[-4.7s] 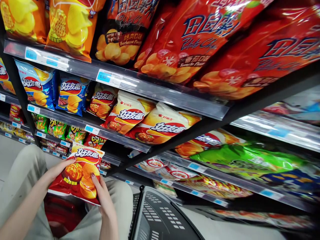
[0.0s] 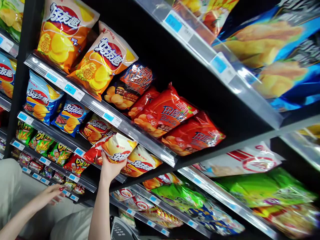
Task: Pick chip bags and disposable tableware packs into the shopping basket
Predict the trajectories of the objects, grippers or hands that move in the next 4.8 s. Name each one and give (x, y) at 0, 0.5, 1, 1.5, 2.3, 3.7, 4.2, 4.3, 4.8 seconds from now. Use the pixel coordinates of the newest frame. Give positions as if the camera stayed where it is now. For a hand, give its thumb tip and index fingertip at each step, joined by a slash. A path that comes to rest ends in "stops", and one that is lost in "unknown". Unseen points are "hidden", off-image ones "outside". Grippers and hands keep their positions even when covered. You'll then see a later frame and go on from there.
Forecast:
red and cream chip bag: (113, 149) (81, 200) (80, 190) (79, 190) (71, 193) (71, 198) (76, 191) (81, 189) (83, 188)
left hand: (63, 191)/(65, 189) (57, 198)/(64, 191) (61, 218)/(71, 185) (66, 203)/(71, 186) (66, 192)/(66, 192) (65, 190)/(64, 202) (64, 192)/(67, 190) (64, 200)/(69, 185) (65, 213)/(70, 183)

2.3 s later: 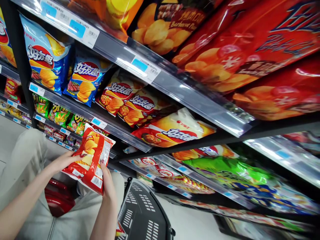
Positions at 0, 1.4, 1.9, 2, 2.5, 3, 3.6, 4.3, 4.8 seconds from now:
red and cream chip bag: (90, 159) (90, 162) (95, 157) (100, 156) (102, 155) (94, 147) (82, 148) (89, 157) (91, 153)
left hand: (84, 157)/(86, 157) (84, 156)/(85, 165) (84, 158)/(86, 156) (84, 164)/(88, 152) (85, 175)/(89, 150) (86, 170)/(80, 137) (74, 155)/(74, 143) (77, 162)/(83, 148) (80, 157)/(78, 137)
right hand: (100, 160)/(94, 160) (100, 161)/(95, 160) (102, 163)/(102, 158) (103, 164)/(105, 158) (99, 170)/(105, 159) (88, 160)/(105, 154) (96, 168)/(102, 158) (93, 174)/(94, 160) (90, 167)/(99, 157)

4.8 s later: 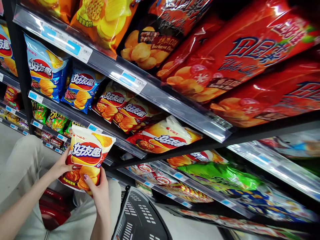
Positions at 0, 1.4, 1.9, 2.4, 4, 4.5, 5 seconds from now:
red and cream chip bag: (86, 159) (80, 156) (93, 154) (89, 160) (78, 168) (86, 158) (80, 162)
left hand: (76, 163)/(74, 143) (64, 150)/(82, 152) (70, 155)/(78, 141) (79, 172)/(85, 157) (70, 161)/(73, 150) (79, 161)/(74, 151) (78, 158)/(75, 152)
right hand: (85, 173)/(94, 163) (60, 178)/(87, 161) (82, 176)/(99, 160) (94, 185)/(97, 167) (95, 177)/(89, 166) (84, 176)/(89, 164) (86, 174)/(86, 168)

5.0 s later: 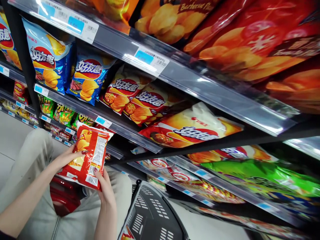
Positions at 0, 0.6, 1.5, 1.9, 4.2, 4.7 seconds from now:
red and cream chip bag: (87, 156) (84, 160) (93, 155) outside hidden (125, 234)
red and cream chip bag: (122, 90) (122, 90) (122, 90) (122, 90) (145, 116) (82, 148)
left hand: (85, 152)/(83, 146) (85, 152)/(84, 151) (83, 161)/(83, 143) (91, 157)/(85, 149) (84, 160)/(86, 154) (77, 152)/(78, 141)
right hand: (94, 168)/(94, 162) (93, 166)/(90, 162) (89, 183)/(96, 162) outside (166, 137)/(164, 138) (102, 173)/(104, 168)

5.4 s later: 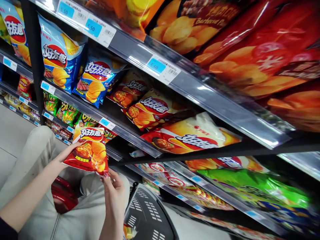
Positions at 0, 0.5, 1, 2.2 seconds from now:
right hand: (104, 174)/(105, 168) (102, 176)/(105, 168) (103, 179)/(106, 170) (87, 169)/(86, 173)

